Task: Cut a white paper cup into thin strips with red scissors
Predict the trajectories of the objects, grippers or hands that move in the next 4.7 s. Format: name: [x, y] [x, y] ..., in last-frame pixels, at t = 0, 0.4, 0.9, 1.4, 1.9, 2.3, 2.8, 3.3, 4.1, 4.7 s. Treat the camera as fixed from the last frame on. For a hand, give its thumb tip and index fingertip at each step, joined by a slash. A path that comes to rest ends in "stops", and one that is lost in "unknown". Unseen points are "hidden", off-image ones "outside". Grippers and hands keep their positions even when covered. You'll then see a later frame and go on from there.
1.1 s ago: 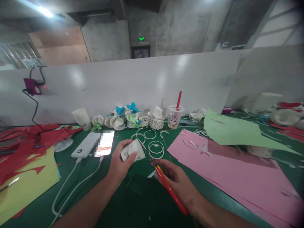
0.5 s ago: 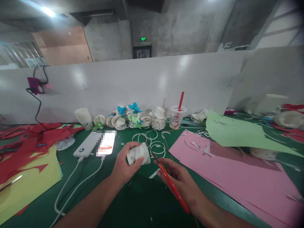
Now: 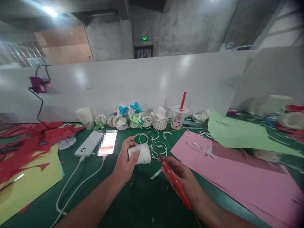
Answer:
white paper cup: [141, 154] [137, 147] [129, 143] [127, 146] [132, 150] [132, 147] [127, 144] [127, 144] [125, 144] [121, 144]
red scissors: [169, 171] [169, 170] [165, 172] [161, 181] [164, 172] [163, 172] [162, 174] [160, 180] [164, 177] [159, 183]
left hand: [139, 150]/[134, 138] [136, 146]/[130, 137] [125, 141]/[125, 133] [125, 139]/[125, 136] [129, 142]/[130, 140] [129, 142]/[130, 139] [123, 140]/[126, 136] [122, 141]/[127, 135] [122, 138]/[124, 135] [117, 137]/[120, 136]
right hand: [160, 165]/[157, 159] [161, 165]/[158, 160] [159, 170]/[154, 169] [155, 179]/[149, 177] [159, 169]/[152, 171] [158, 169]/[151, 171] [158, 172]/[151, 174] [154, 178]/[149, 179] [160, 177]/[153, 177] [154, 181]/[148, 183]

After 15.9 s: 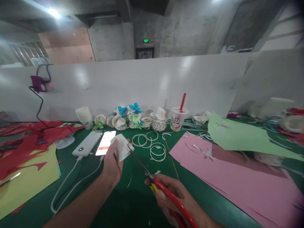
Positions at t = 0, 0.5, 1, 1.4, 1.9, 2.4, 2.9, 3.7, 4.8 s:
right hand: [155, 188]/[147, 185] [155, 184]/[146, 185] [152, 191]/[143, 180] [154, 188]/[147, 185] [155, 186]/[144, 184] [153, 189]/[143, 184] [154, 183]/[142, 182] [152, 187]/[143, 186] [155, 180]/[143, 183]

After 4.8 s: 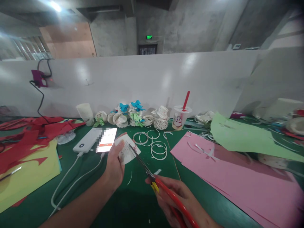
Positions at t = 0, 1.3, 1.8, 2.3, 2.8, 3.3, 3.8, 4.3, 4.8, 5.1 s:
red scissors: [159, 183] [159, 187] [159, 187] [154, 190] [157, 189] [156, 188] [155, 188] [155, 188] [155, 188] [158, 186]
right hand: [157, 180]/[144, 182] [156, 188]/[146, 185] [156, 191]/[147, 183] [146, 199]/[142, 183] [151, 196]/[144, 185] [148, 193]/[141, 180] [148, 191]/[139, 182] [148, 192]/[141, 181] [149, 189]/[141, 182] [154, 187]/[144, 184]

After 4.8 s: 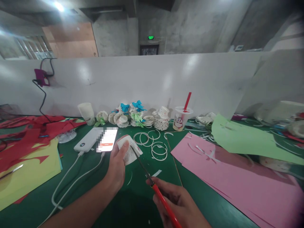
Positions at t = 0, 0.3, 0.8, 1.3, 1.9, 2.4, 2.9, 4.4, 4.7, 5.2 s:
right hand: [150, 189]/[142, 183] [155, 187]/[145, 184] [158, 188]/[148, 185] [154, 192]/[145, 189] [155, 193]/[145, 187] [155, 191]/[147, 185] [150, 193]/[143, 182] [151, 194]/[142, 181] [153, 192]/[143, 178] [152, 193]/[141, 180]

